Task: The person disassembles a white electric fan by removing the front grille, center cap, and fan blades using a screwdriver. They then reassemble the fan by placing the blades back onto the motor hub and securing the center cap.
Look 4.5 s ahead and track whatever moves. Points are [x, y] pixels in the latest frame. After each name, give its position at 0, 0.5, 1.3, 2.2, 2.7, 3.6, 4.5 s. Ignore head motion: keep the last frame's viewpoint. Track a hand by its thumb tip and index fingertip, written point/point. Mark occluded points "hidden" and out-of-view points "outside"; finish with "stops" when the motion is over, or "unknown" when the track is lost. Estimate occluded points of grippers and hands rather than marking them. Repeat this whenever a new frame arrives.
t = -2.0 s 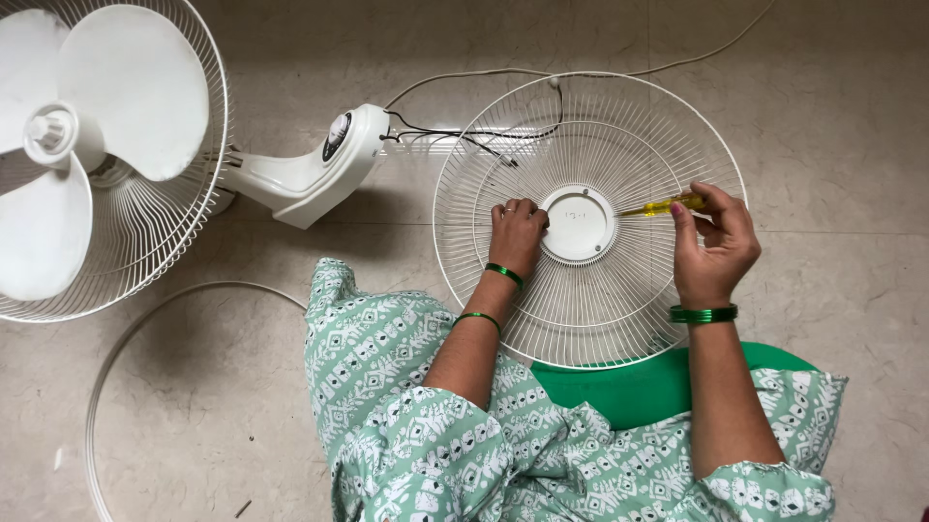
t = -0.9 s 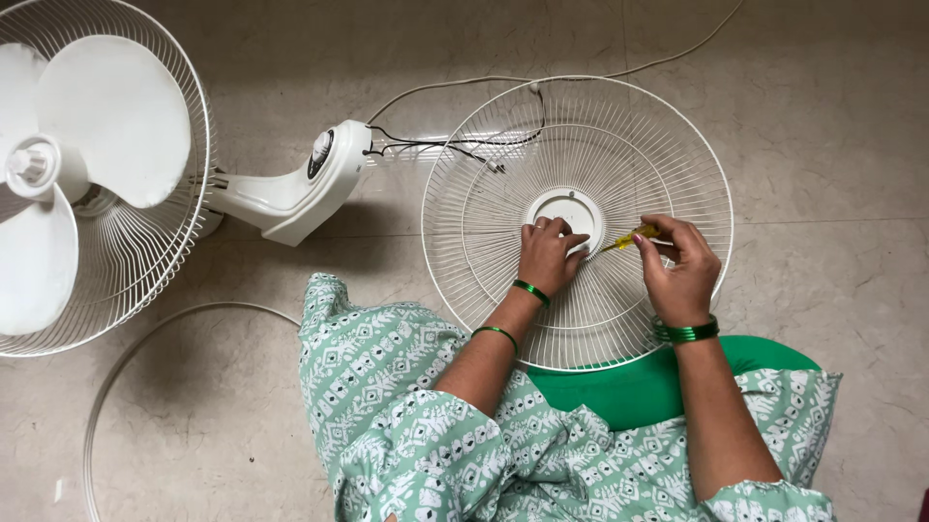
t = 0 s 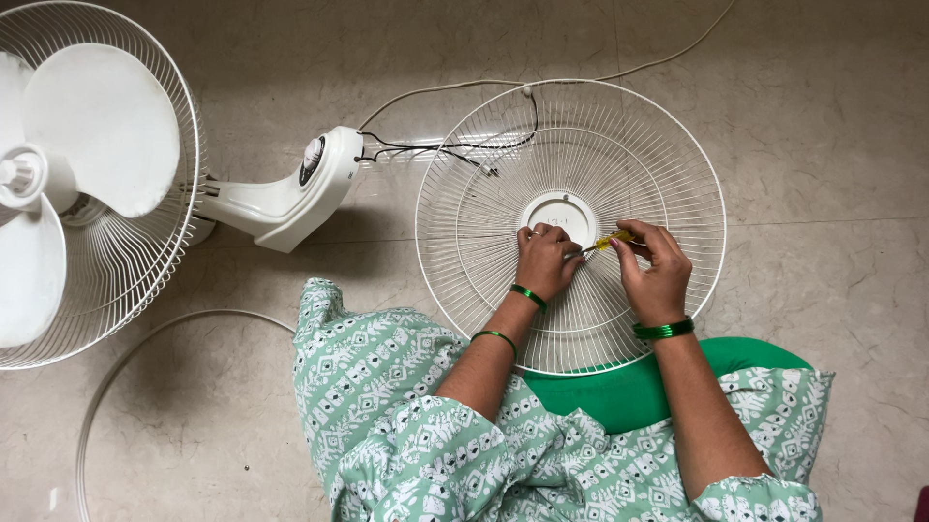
left hand: [581, 261]/[578, 254] [581, 260]/[578, 254] [583, 265]/[581, 255] [584, 262]/[582, 255] [584, 261]/[583, 251] [584, 263]/[582, 254] [581, 262]/[578, 226]

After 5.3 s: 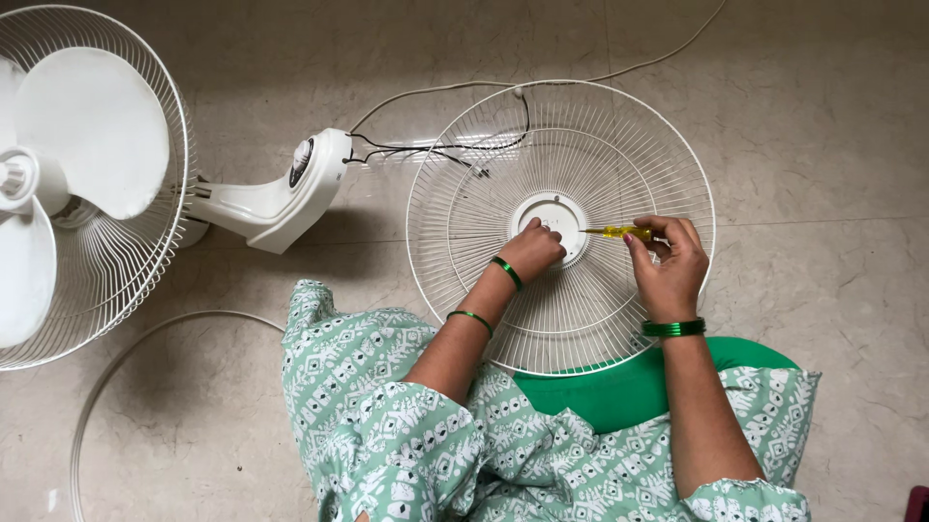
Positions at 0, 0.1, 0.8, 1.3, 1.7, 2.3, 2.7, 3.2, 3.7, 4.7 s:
yellow screwdriver: [618, 231] [618, 230] [622, 223] [602, 226] [590, 233] [592, 234] [595, 232] [594, 212] [586, 231] [587, 222]
left hand: [552, 253]/[551, 259] [552, 256]/[552, 262] [494, 196]/[501, 195] [526, 238]/[520, 229] [533, 237]/[525, 233] [507, 215]/[500, 210] [470, 216]/[503, 221] [299, 335]/[302, 315] [234, 401]/[236, 388] [228, 459]/[227, 454]
right hand: [627, 235]/[637, 219] [626, 235]/[636, 219] [630, 227]/[640, 211] [615, 232]/[623, 219] [602, 240]/[609, 226] [605, 240]/[614, 226] [610, 237]/[620, 223] [614, 224]/[614, 213] [601, 233]/[603, 225] [609, 229]/[611, 225]

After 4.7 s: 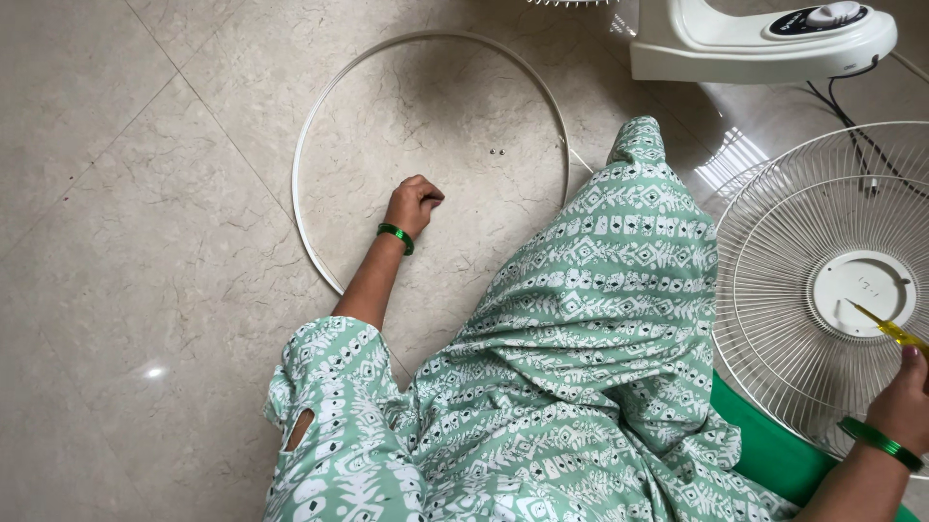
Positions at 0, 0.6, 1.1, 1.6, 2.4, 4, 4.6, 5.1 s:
yellow screwdriver: [893, 331] outside outside outside outside hidden [926, 358] outside
white wire front fan grille: [856, 293] [856, 293] [856, 293] [826, 311] [838, 318] [849, 295] stops
tiny metal nut: [440, 200] [422, 218] [403, 237] stops
left hand: [435, 201]/[439, 197] [432, 119]/[439, 111] [860, 245]/[861, 239] [871, 288]/[899, 279] [895, 288]/[899, 282] [481, 155]/[481, 149] [482, 125]/[487, 116] [763, 216]/[757, 188]
right hand: [917, 357]/[910, 356] [921, 372]/outside outside outside outside unknown

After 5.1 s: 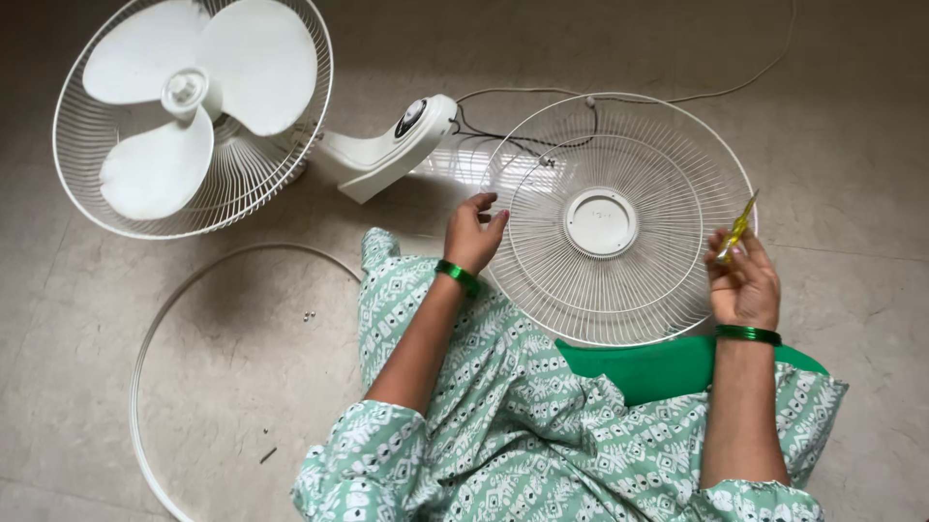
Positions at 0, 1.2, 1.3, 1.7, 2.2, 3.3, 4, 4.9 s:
yellow screwdriver: [737, 228] [776, 256] [781, 247] [607, 271] [595, 305] [844, 284] [734, 255] [750, 228]
white wire front fan grille: [613, 220] [627, 215] [628, 210] [631, 210] [655, 206] [695, 212] [690, 231] [692, 225]
round white center cap: [599, 223] [599, 223] [599, 223] [599, 223] [599, 223] [523, 212] stops
left hand: [509, 210]/[494, 194] [513, 206]/[493, 183] [511, 207]/[490, 180] [513, 198]/[509, 183] [519, 182]/[524, 175] [540, 243]/[527, 227] [609, 265]/[607, 256] [656, 276]/[669, 175]
right hand: [735, 252]/[739, 230] [760, 261]/[761, 271] [770, 256]/[778, 253] [603, 278]/[606, 265] [584, 297]/[601, 293] [817, 282]/[812, 284] [748, 274]/[742, 263] [748, 242]/[750, 237]

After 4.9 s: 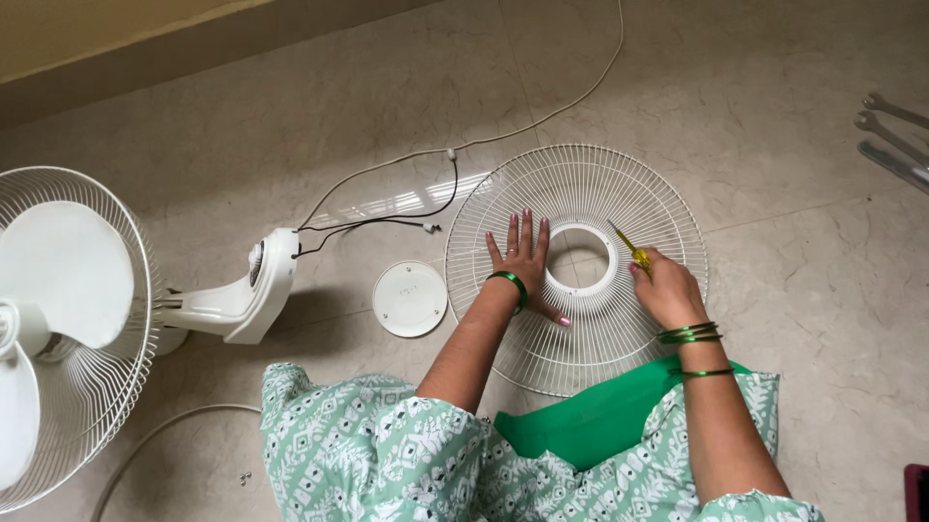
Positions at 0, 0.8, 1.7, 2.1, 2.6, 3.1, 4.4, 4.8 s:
yellow screwdriver: [634, 249] [641, 233] [676, 242] [692, 248] [694, 249] [685, 241] outside [667, 231]
white wire front fan grille: [578, 267] [579, 248] [587, 255] [575, 264] [578, 260] [580, 263] [673, 248] [674, 337]
left hand: [563, 328]/[541, 219] [565, 318]/[549, 205] [618, 267]/[595, 286] [605, 274]/[585, 293] [603, 269]/[589, 281] [604, 271]/[590, 283] [618, 266]/[644, 271] [632, 341]/[640, 342]
right hand: [637, 266]/[639, 256] [644, 253]/[643, 232] [665, 252]/[664, 242] [674, 255]/[669, 247] [678, 256]/[671, 244] [672, 255]/[669, 242] [911, 310]/[914, 285] [701, 239]/[712, 233]

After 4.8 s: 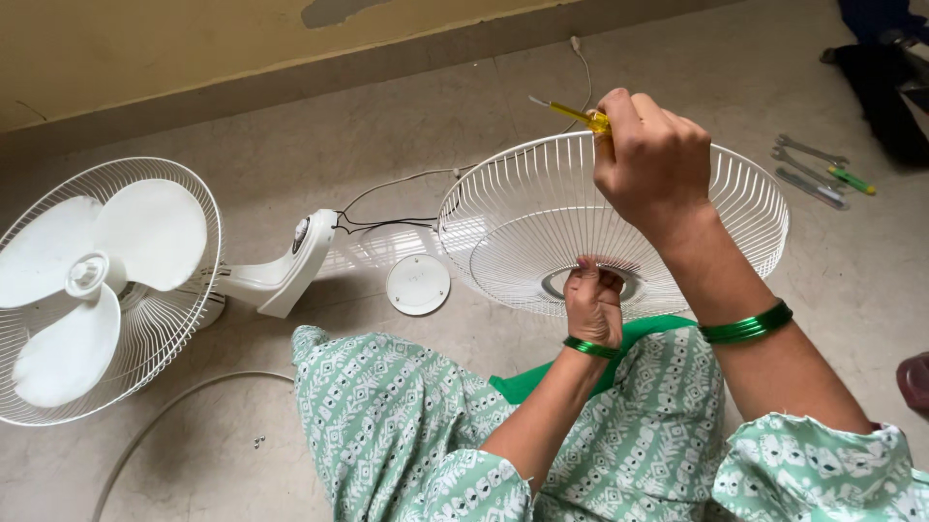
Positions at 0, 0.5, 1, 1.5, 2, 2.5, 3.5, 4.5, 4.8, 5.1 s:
yellow screwdriver: [584, 117] [543, 147] [713, 46] [795, 124] [713, 220] [631, 223] [609, 225] [605, 223] [602, 227] [592, 223]
white wire front fan grille: [610, 229] [596, 245] [626, 187] [634, 185] [585, 236] [564, 240] [561, 234] [563, 236] stops
left hand: [587, 257]/[596, 263] [572, 280]/[577, 284] [524, 260]/[539, 254] [473, 291]/[475, 288] [485, 306]/[469, 282] [517, 305]/[508, 268] [559, 274]/[509, 213] [562, 274]/[511, 211] [562, 273]/[524, 210] [562, 278]/[528, 209]
right hand: [605, 122]/[611, 115] [564, 150]/[581, 154] [718, 70]/[718, 83] [783, 128]/[785, 133] [706, 226]/[707, 237] [638, 232]/[641, 225] [583, 273]/[633, 202] [580, 267]/[640, 199] [586, 245]/[635, 203] [599, 233]/[605, 200]

